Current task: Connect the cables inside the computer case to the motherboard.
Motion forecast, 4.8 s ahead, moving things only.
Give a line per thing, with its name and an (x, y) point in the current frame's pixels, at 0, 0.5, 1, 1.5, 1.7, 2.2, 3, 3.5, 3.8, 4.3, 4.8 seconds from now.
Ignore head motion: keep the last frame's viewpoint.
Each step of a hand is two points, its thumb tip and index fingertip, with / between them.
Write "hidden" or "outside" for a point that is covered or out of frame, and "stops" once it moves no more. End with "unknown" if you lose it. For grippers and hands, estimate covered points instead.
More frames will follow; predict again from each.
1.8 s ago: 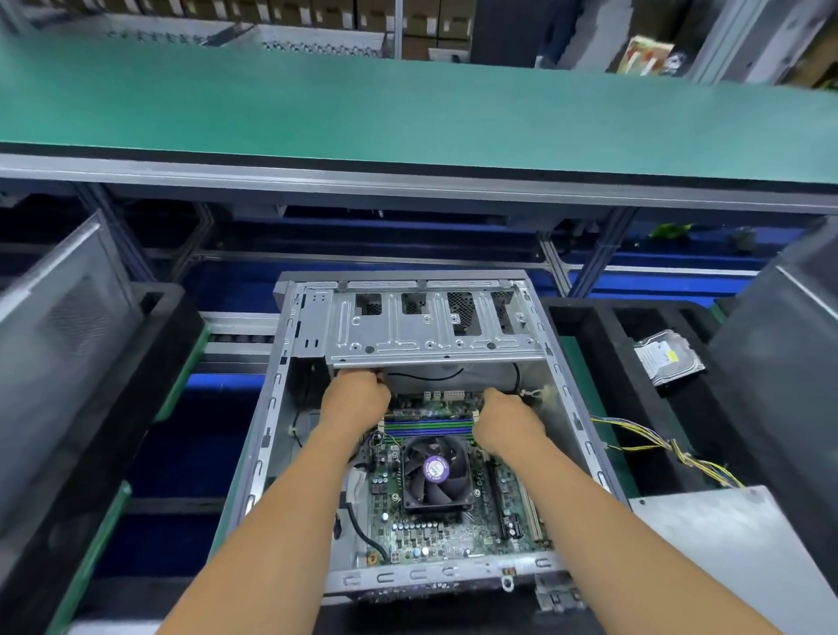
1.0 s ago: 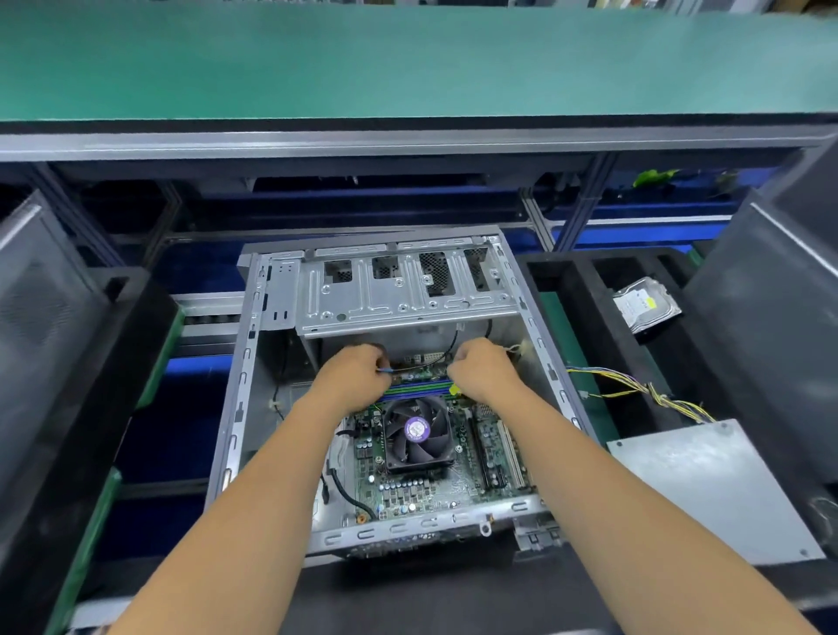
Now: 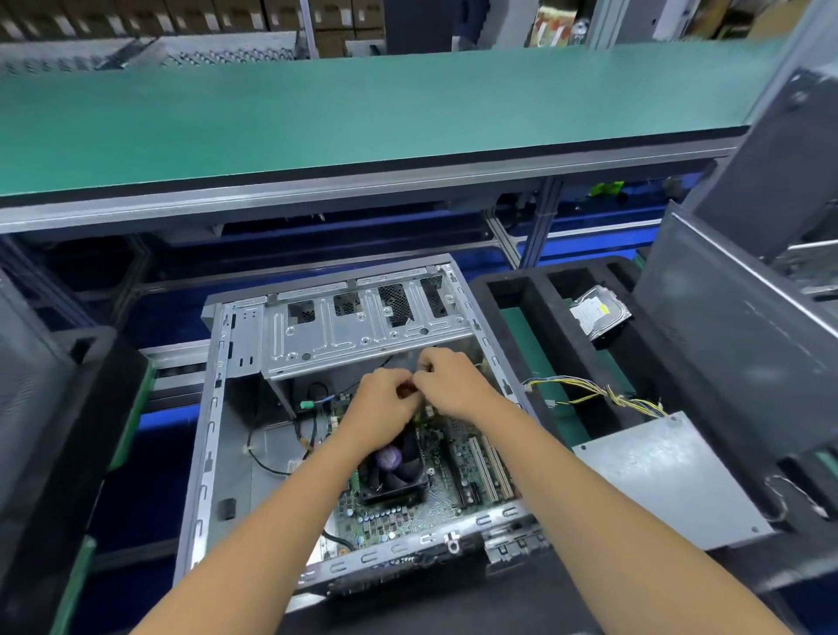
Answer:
black cable with yellow connector: (427, 407) (456, 370) (464, 366) (465, 363) (464, 365) (464, 363) (471, 363) (471, 367) (469, 366) stops
left hand: (420, 395)/(416, 404) (465, 388)/(455, 393) (480, 390)/(470, 388) (479, 390)/(473, 395) (482, 395)/(472, 391) (474, 396)/(465, 390) (470, 398)/(463, 391) (479, 406)/(471, 399) (476, 391)/(470, 391) stops
right hand: (423, 374)/(424, 380) (466, 315)/(455, 318) stops

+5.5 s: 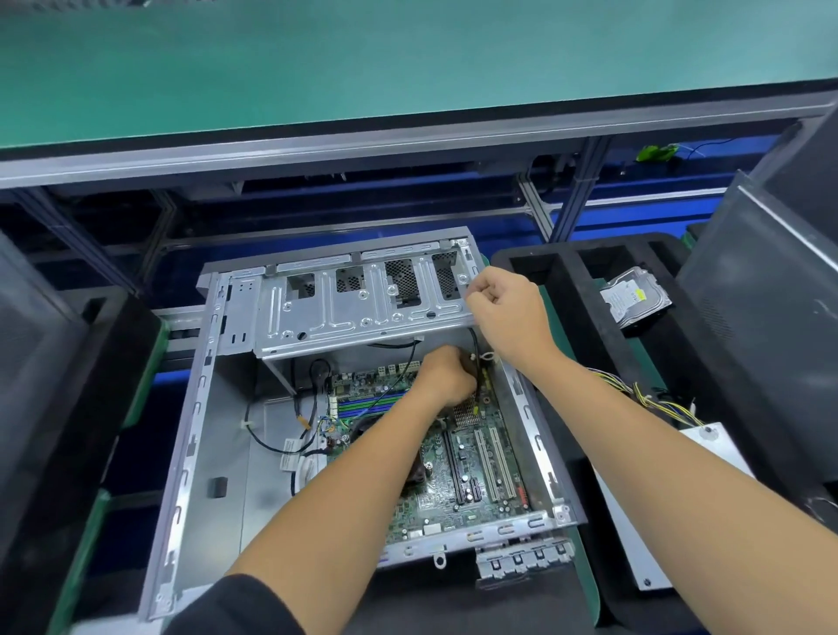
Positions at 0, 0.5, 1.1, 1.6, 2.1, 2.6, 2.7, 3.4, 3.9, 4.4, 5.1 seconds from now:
black cable with yellow connector: (477, 351) (476, 353) (475, 351) (474, 351) (473, 350) (471, 347) (472, 346) (472, 348) (471, 348) (473, 350) (476, 378)
thin black cable with green connector: (401, 373) (401, 373) (401, 373) (401, 373) (401, 373) (401, 373) (401, 373) (401, 373) (401, 373) (401, 373) (379, 381)
left hand: (459, 381)/(468, 377) (489, 389)/(476, 373) (497, 388)/(478, 378) (497, 391)/(475, 381) (490, 385)/(477, 379) (489, 387)/(477, 385) (489, 387)/(477, 381) (488, 388)/(478, 386) (487, 384)/(476, 376) (487, 388)/(477, 386) (363, 409)/(361, 403)
right hand: (476, 296)/(470, 304) (476, 298)/(469, 303) (476, 296)/(470, 303) (476, 295)/(471, 303) (477, 296)/(472, 303) (476, 297)/(470, 304) (475, 298)/(470, 305) (477, 297)/(471, 303) (476, 297)/(469, 305) (477, 298)/(470, 305) (446, 306)/(436, 315)

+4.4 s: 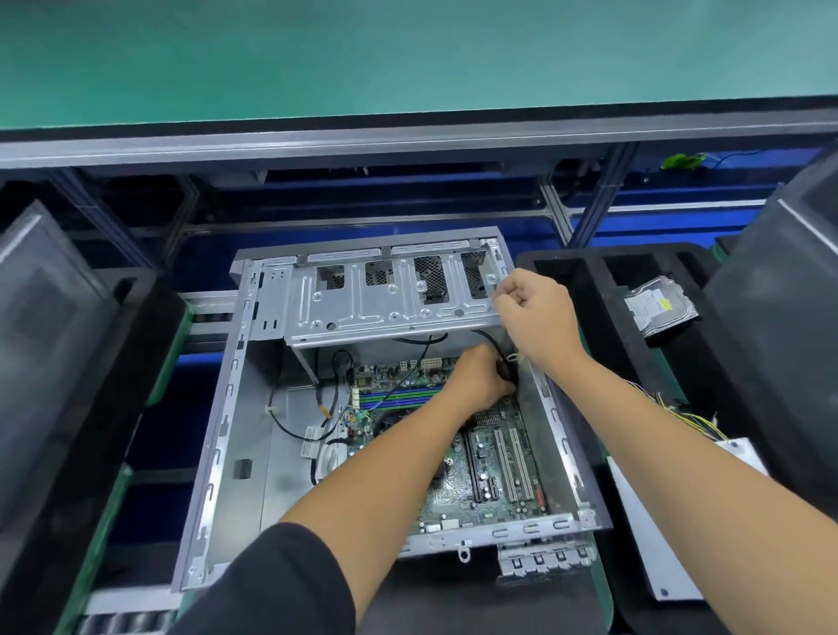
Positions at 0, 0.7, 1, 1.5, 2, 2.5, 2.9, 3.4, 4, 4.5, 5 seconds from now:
black cable with yellow connector: (499, 350) (505, 381) stops
thin black cable with green connector: (412, 368) (412, 368) (354, 349) (355, 360) (366, 343) (373, 347) (390, 350) (395, 356) stops
left hand: (508, 388)/(499, 386) (385, 402)/(382, 396) (349, 361)/(341, 370) (342, 353)/(342, 344) (354, 366)/(349, 346) (361, 376)/(350, 349) (351, 374)/(350, 358) (356, 378)/(355, 367) (349, 376)/(345, 360) (339, 377)/(351, 365) (354, 379)/(341, 365)
right hand: (506, 298)/(499, 305) (475, 305)/(465, 313) (482, 303)/(468, 312) (481, 298)/(469, 306) (480, 298)/(470, 306) (480, 298)/(470, 305) (481, 300)/(473, 309) (474, 306)/(466, 312) stops

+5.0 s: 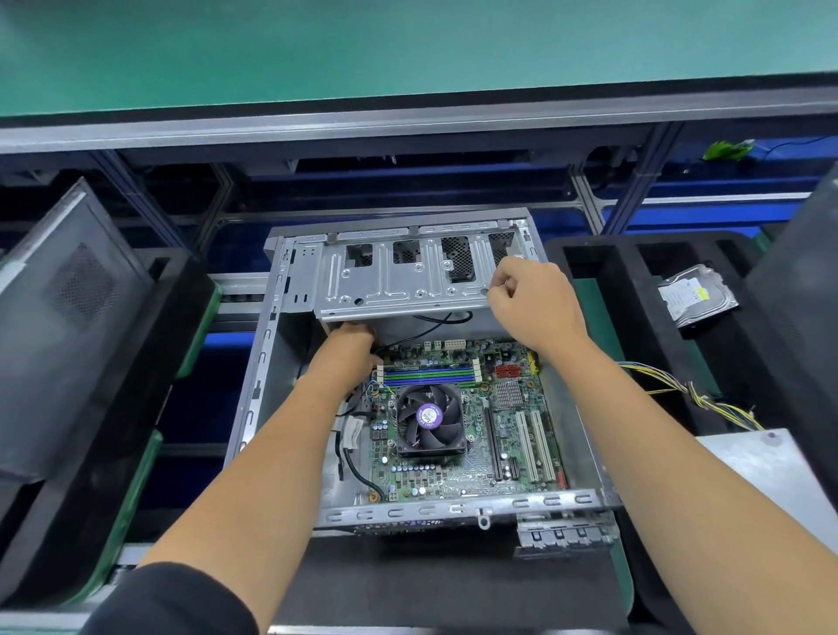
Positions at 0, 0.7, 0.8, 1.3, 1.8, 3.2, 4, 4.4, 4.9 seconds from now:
thick black cable: (443, 321) (443, 321) (443, 321) (443, 321) (443, 321) (443, 321) (417, 317) stops
left hand: (379, 356)/(367, 342) (380, 356)/(367, 352) (379, 356)/(365, 352) (378, 354)/(366, 348) (376, 354)/(366, 347) (379, 350)/(374, 334) (363, 348)/(363, 331) (372, 352)/(365, 332) (374, 354)/(367, 342)

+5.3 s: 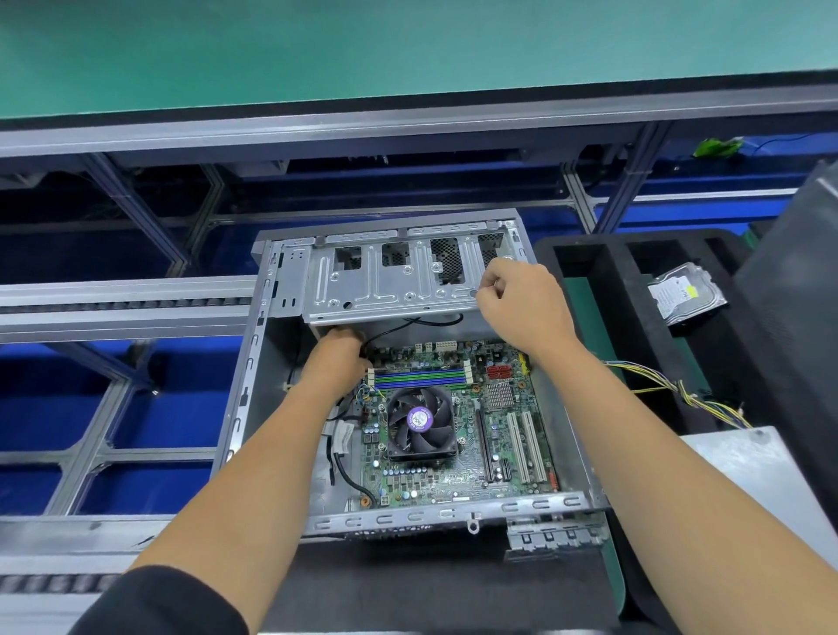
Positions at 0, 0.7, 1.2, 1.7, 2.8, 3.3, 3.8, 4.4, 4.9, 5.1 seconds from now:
thick black cable: (409, 322) (410, 321) (410, 321) (426, 321) stops
right hand: (491, 284)/(483, 292) (491, 283)/(484, 292) (491, 284)/(484, 293) (490, 285)/(485, 293) (482, 305)/(478, 308) stops

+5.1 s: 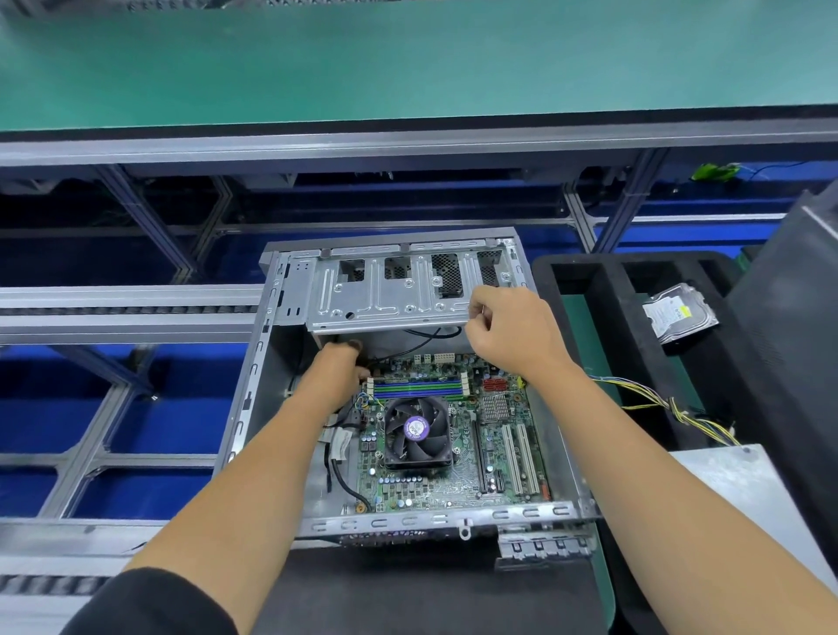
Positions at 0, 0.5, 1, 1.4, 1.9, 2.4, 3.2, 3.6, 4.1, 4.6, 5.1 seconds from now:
thin black cable with green connector: (415, 348) (394, 358) stops
black cable with white tag: (346, 487) (346, 487) (346, 487) (346, 487) (346, 487) (336, 493) stops
left hand: (364, 370)/(355, 362) (360, 365)/(356, 358) (353, 406)/(322, 415) (331, 441)/(334, 442) (365, 399)/(355, 406) (357, 458)/(360, 454) (352, 475)/(366, 476) (360, 483)/(370, 480) (369, 482)/(372, 484) (375, 496)/(380, 490) (383, 493)/(377, 490)
right hand: (480, 316)/(476, 319) (480, 317)/(476, 319) (436, 356)/(432, 363) (445, 360)/(440, 367) (444, 360)/(433, 369) (426, 366)/(420, 374) (423, 359)/(416, 364) (424, 363)/(416, 371) (425, 365)/(419, 372) (424, 364)/(417, 372) (420, 376)/(412, 386)

